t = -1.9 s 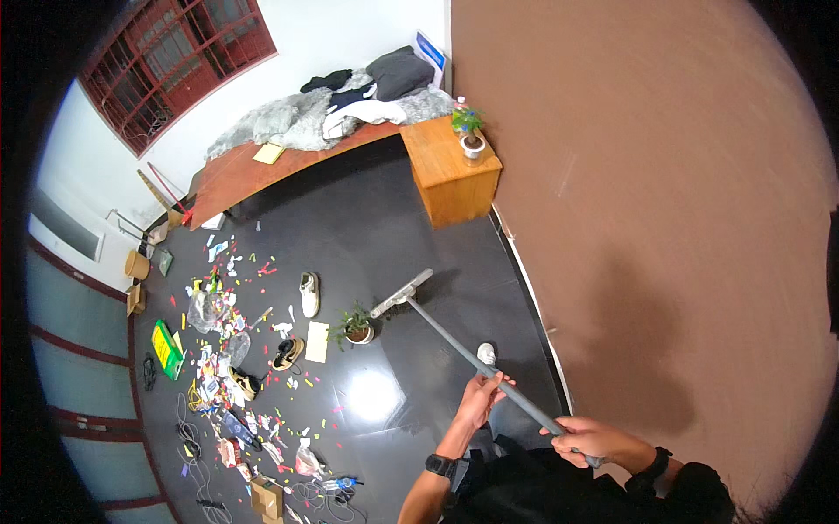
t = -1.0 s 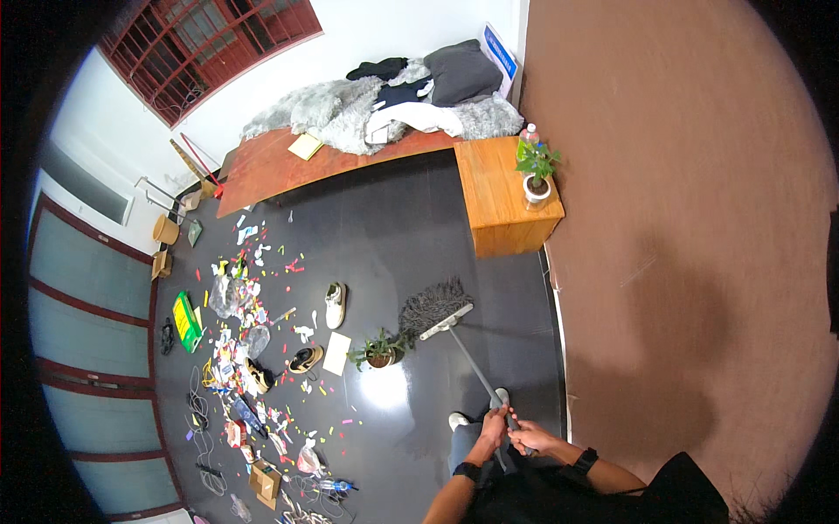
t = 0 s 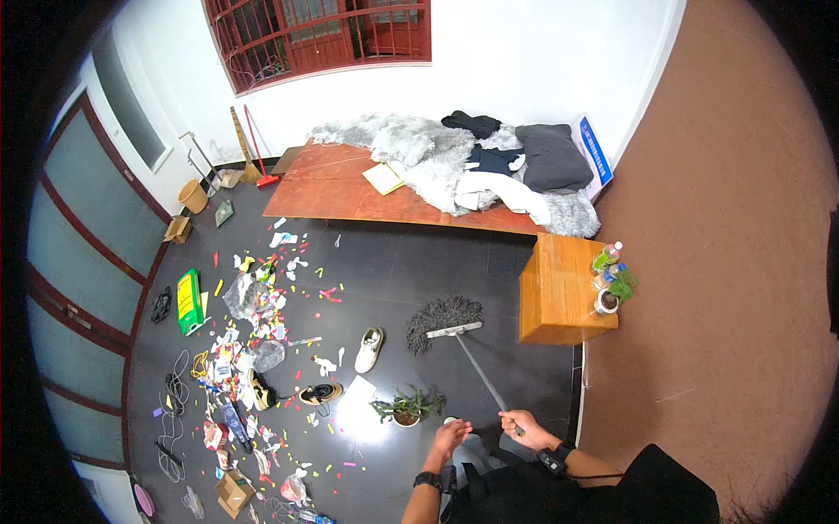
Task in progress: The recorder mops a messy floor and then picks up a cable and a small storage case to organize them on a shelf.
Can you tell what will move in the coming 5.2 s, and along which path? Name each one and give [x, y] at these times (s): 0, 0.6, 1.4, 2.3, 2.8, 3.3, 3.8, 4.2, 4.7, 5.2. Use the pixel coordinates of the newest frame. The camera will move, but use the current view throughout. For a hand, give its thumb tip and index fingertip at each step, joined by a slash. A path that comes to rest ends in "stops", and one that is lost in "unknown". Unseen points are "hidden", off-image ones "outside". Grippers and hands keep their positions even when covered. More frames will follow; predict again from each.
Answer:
gray string mop: [463, 343] [474, 278] [492, 253] [500, 400] [515, 462] [513, 438] [503, 460] [485, 523] outside outside
left hand: [460, 423]/[463, 421] [416, 442]/[420, 442] [465, 429]/[468, 429] outside outside outside outside outside outside outside
right hand: [505, 416]/[503, 419] [490, 330]/[491, 333] [514, 303]/[510, 297] [538, 427]/[530, 427] [559, 459]/[552, 457] [525, 436]/[530, 432] [497, 454]/[510, 447] [457, 506]/[478, 506] outside outside

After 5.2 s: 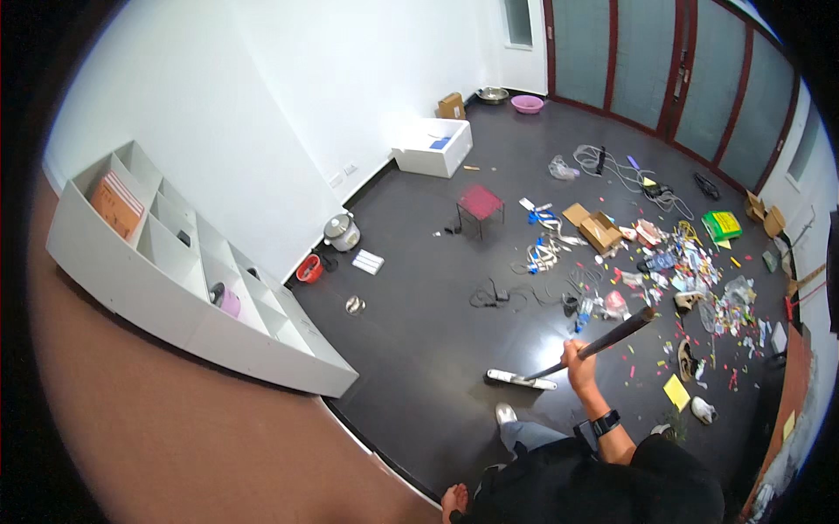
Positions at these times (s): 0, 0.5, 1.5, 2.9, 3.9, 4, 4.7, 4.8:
gray string mop: [545, 372] [468, 305] [376, 209] [384, 116] [447, 79] [449, 78] [489, 65] [494, 62]
left hand: [454, 485]/[462, 485] [433, 442]/[441, 443] [358, 349]/[363, 350] [355, 223]/[358, 225] [401, 155]/[403, 158] [403, 155]/[404, 158] [439, 130]/[439, 132] [443, 125]/[443, 128]
right hand: [566, 341]/[570, 360] [475, 271]/[483, 287] [399, 176]/[400, 189] [404, 98]/[400, 106] [466, 70]/[461, 75] [468, 69]/[463, 74] [507, 57]/[502, 60] [510, 55]/[506, 58]

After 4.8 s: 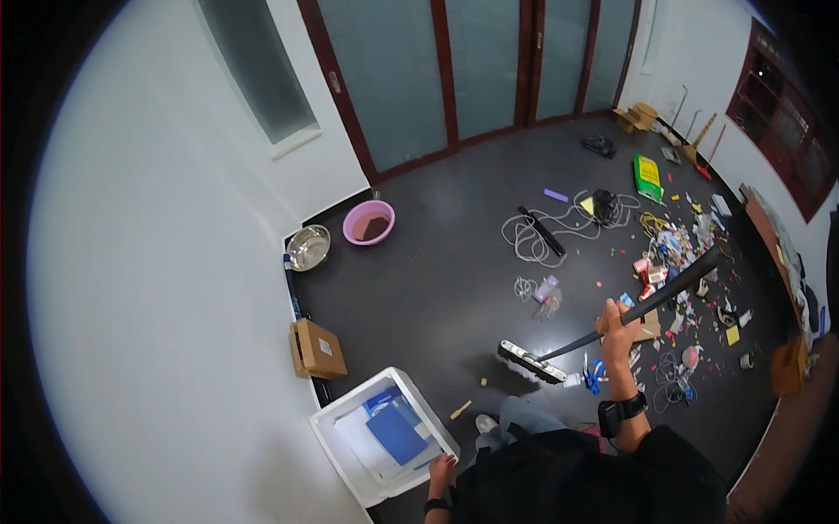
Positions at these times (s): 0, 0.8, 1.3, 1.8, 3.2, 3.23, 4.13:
gray string mop: [568, 348] [412, 185] [321, 130] [267, 98] [260, 126] [260, 127] [263, 143]
left hand: [441, 456]/[446, 457] [390, 388]/[391, 388] [362, 338]/[363, 341] [323, 307]/[323, 310] [297, 267]/[300, 273] [297, 268]/[300, 274] [300, 274]/[298, 277]
right hand: [605, 300]/[608, 324] [445, 182]/[456, 193] [362, 125]/[369, 131] [303, 87]/[309, 90] [280, 130]/[284, 130] [279, 132]/[284, 131] [277, 148]/[283, 151]

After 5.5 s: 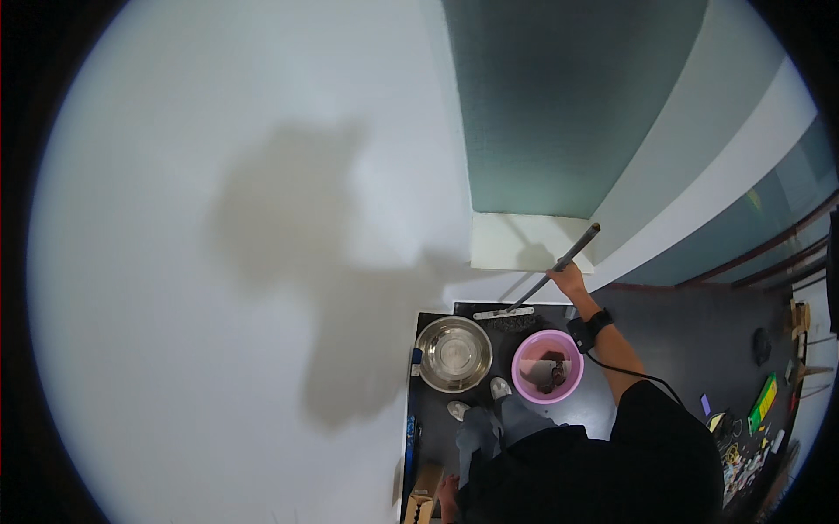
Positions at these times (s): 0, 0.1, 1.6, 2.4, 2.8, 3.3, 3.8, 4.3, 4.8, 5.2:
left hand: [450, 477]/[453, 474] [450, 475]/[450, 474] [469, 395]/[469, 398] [487, 401]/[485, 405] [523, 447]/[520, 446] [543, 460]/[539, 462] [596, 475]/[591, 476] [608, 464]/[604, 464] [625, 457]/[621, 456] [615, 460]/[612, 458]
right hand: [547, 271]/[556, 265] [551, 269]/[560, 264] [542, 485]/[537, 479] [515, 497]/[510, 495] [525, 510]/[523, 507] outside outside outside [633, 512]/[629, 511] [654, 494]/[649, 494]

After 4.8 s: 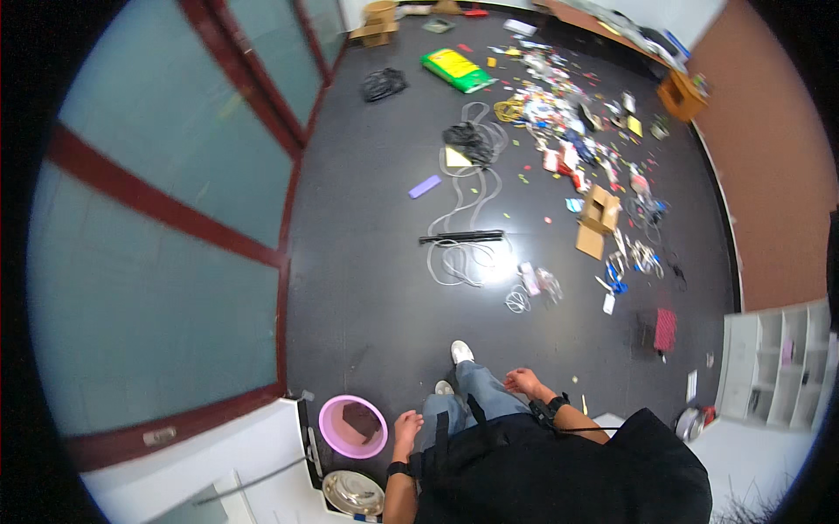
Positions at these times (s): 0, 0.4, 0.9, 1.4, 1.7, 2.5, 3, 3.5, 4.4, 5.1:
small clear plastic cup: [308, 396] [308, 396] [308, 396] [308, 396] [307, 404] [296, 337] [332, 284] [385, 237] [485, 258] [496, 263]
left hand: [412, 413]/[414, 411] [414, 424]/[414, 421] [368, 416]/[373, 414] [332, 410]/[331, 409] [317, 407]/[316, 414] [303, 339]/[294, 333] [337, 293]/[333, 281] [385, 246]/[387, 231] [480, 262]/[490, 253] [490, 267]/[500, 261]
right hand: [507, 373]/[505, 376] [490, 341]/[489, 343] [439, 329]/[440, 332] [395, 308]/[397, 308] [409, 298]/[409, 299] [423, 302]/[421, 302] [465, 316]/[463, 314] [495, 343]/[493, 340] [483, 352]/[483, 350] [507, 324]/[506, 323]

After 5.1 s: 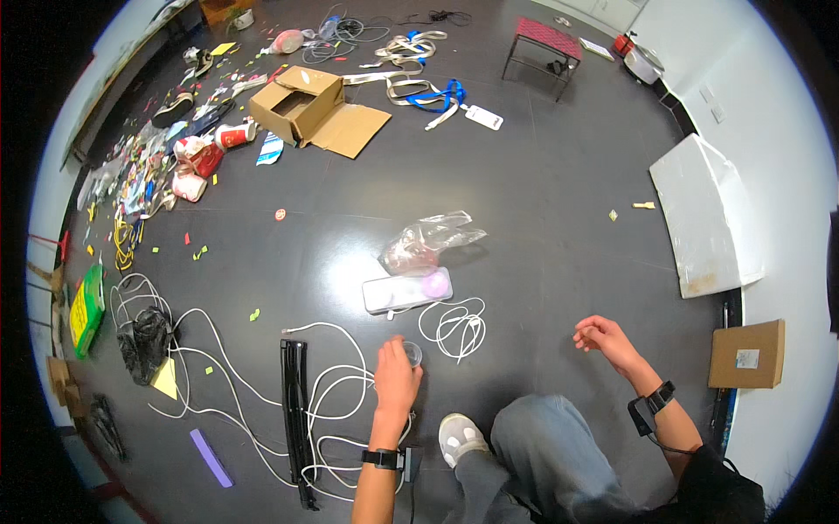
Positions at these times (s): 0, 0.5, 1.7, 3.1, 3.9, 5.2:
clear plastic bag with red cup: [423, 245] [423, 245] [331, 223] [329, 243] stops
translucent case with purple contents: [408, 291] [408, 291] [408, 291] [408, 291] [427, 278] [478, 321]
left hand: [416, 367]/[401, 341] [421, 370]/[400, 332] [353, 246]/[307, 230] [397, 341]/[379, 328] [429, 300]/[408, 284] [472, 340]/[476, 331]
right hand: [587, 329]/[579, 330] [607, 285]/[598, 287] [585, 279]/[578, 278] [505, 307]/[497, 306] [510, 315]/[501, 314] [486, 342]/[491, 313]

